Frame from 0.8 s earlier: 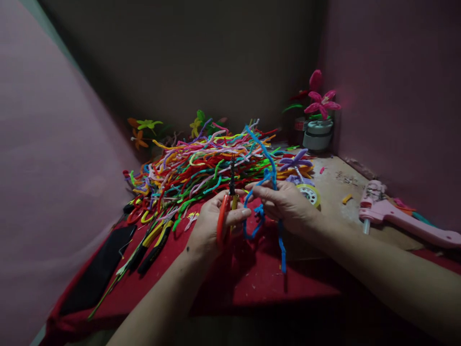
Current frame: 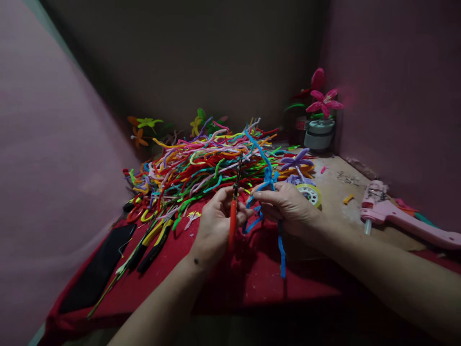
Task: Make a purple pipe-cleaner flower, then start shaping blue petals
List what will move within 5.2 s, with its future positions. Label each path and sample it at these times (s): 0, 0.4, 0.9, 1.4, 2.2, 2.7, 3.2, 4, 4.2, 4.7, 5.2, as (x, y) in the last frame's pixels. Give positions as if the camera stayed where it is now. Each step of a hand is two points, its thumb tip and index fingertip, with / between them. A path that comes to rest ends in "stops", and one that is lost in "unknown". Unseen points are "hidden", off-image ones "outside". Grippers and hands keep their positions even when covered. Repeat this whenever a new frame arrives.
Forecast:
red and yellow handled scissors: (235, 204) (234, 204) (229, 211) (229, 213) (230, 215) (227, 201) (234, 204) (232, 206) (221, 209) (221, 207) (206, 216)
bunch of blue pipe cleaners: (269, 192) (267, 192) (273, 191) (272, 191) (272, 192) (269, 194) (265, 194) (268, 194) (278, 179) (280, 180) (273, 184)
left hand: (256, 214)/(245, 192) (248, 213)/(240, 193) (221, 224)/(231, 197) (221, 225)/(229, 200) (225, 225)/(233, 207) (249, 209)/(242, 192) (256, 214)/(246, 193) (253, 219)/(245, 198) (244, 216)/(236, 197) (228, 210)/(226, 196) (238, 214)/(240, 199)
right hand: (253, 194)/(257, 198) (253, 199)/(255, 200) (257, 191)/(260, 192) (258, 195)/(259, 195) (256, 192)/(263, 194) (254, 200)/(253, 199) (249, 207)/(251, 209) (251, 194)/(259, 201) (267, 170)/(275, 178) (269, 169)/(275, 177) (265, 174)/(270, 184)

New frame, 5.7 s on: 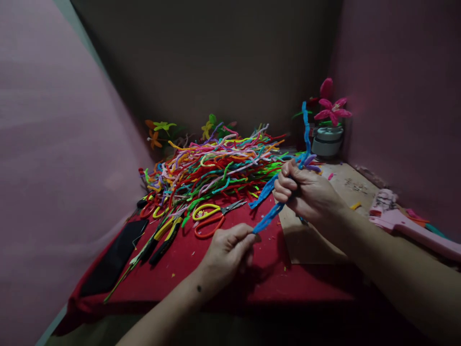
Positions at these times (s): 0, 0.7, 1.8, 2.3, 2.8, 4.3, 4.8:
bunch of blue pipe cleaners: (287, 192) (286, 183) (283, 191) (283, 197) (299, 185) (270, 218) (244, 233)
left hand: (256, 236)/(257, 249) (261, 216)/(262, 209) (271, 213)/(277, 221) (279, 220)/(287, 229) (269, 233)/(256, 242) (224, 223)/(217, 232) (215, 238)/(215, 248)
right hand: (285, 161)/(290, 173) (284, 149)/(288, 164) (280, 164)/(267, 161) (282, 158)/(270, 167) (318, 133)/(315, 147) unknown

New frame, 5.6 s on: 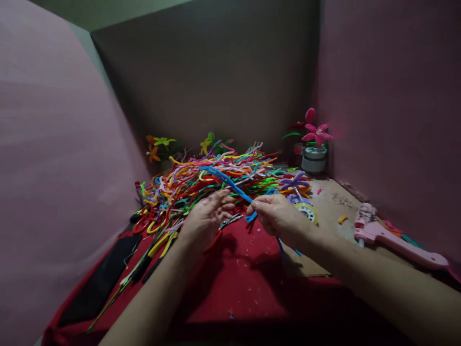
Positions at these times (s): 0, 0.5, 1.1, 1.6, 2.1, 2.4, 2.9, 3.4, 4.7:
bunch of blue pipe cleaners: (246, 198) (239, 212) (229, 212) (244, 223) (247, 220) (252, 212) (248, 217) (252, 214) (242, 197)
left hand: (220, 190)/(225, 190) (221, 181)/(221, 184) (210, 184)/(207, 184) (225, 188)/(225, 190) (183, 179)/(182, 183) (227, 195)/(224, 190) (238, 191)/(236, 196) (230, 188)/(230, 191) (235, 188)/(238, 192)
right hand: (251, 203)/(248, 213) (246, 220)/(247, 228) (248, 211)/(247, 225) (245, 226)/(247, 232) (250, 224)/(253, 231) (254, 216)/(255, 223) (251, 222)/(251, 228) (253, 218)/(254, 225) (251, 212)/(242, 202)

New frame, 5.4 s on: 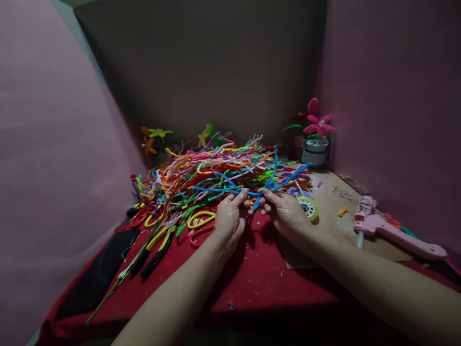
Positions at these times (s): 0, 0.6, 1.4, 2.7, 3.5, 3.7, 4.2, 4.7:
bunch of blue pipe cleaners: (255, 195) (258, 196) (260, 200) (255, 208) (259, 207) (264, 202) (269, 203) (270, 200)
left hand: (251, 191)/(247, 195) (255, 193)/(254, 197) (259, 195)/(261, 198) unknown
right hand: (262, 190)/(260, 193) (260, 192)/(259, 192) (262, 201)/(258, 195) (259, 200)/(255, 202) (257, 199)/(253, 198) (265, 188)/(264, 187) (269, 179)/(271, 179) (270, 179)/(271, 177)

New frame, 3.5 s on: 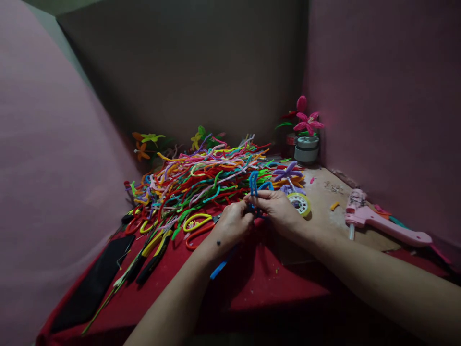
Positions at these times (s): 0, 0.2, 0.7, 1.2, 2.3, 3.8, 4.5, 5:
bunch of blue pipe cleaners: (252, 207) (256, 201) (261, 201) (262, 199) (259, 207) (244, 210) stops
left hand: (255, 216)/(255, 220) (261, 209)/(255, 212) (262, 200)/(265, 207) (264, 199)/(266, 213) (243, 230)/(252, 232) (233, 198)/(235, 196) (242, 203)/(238, 204) (243, 205)/(238, 204)
right hand: (249, 198)/(245, 198) (256, 187)/(255, 186) (261, 178)/(263, 178) (262, 178)/(262, 176) (276, 163)/(279, 168) (242, 208)/(243, 210) (242, 213)/(243, 216) (242, 209)/(246, 216)

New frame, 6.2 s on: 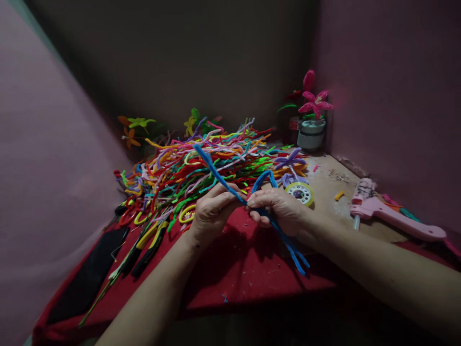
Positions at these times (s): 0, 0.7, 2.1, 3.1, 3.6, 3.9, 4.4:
left hand: (241, 203)/(248, 200) (241, 214)/(241, 218) (247, 209)/(241, 214) (240, 199)/(238, 208) (240, 201)/(244, 197) (239, 203)/(243, 204) (237, 197)/(240, 202)
right hand: (250, 204)/(250, 208) (250, 210)/(253, 217) (253, 216)/(254, 225) (245, 206)/(245, 216) (248, 203)/(249, 213) (247, 204)/(248, 215) (248, 204)/(244, 196)

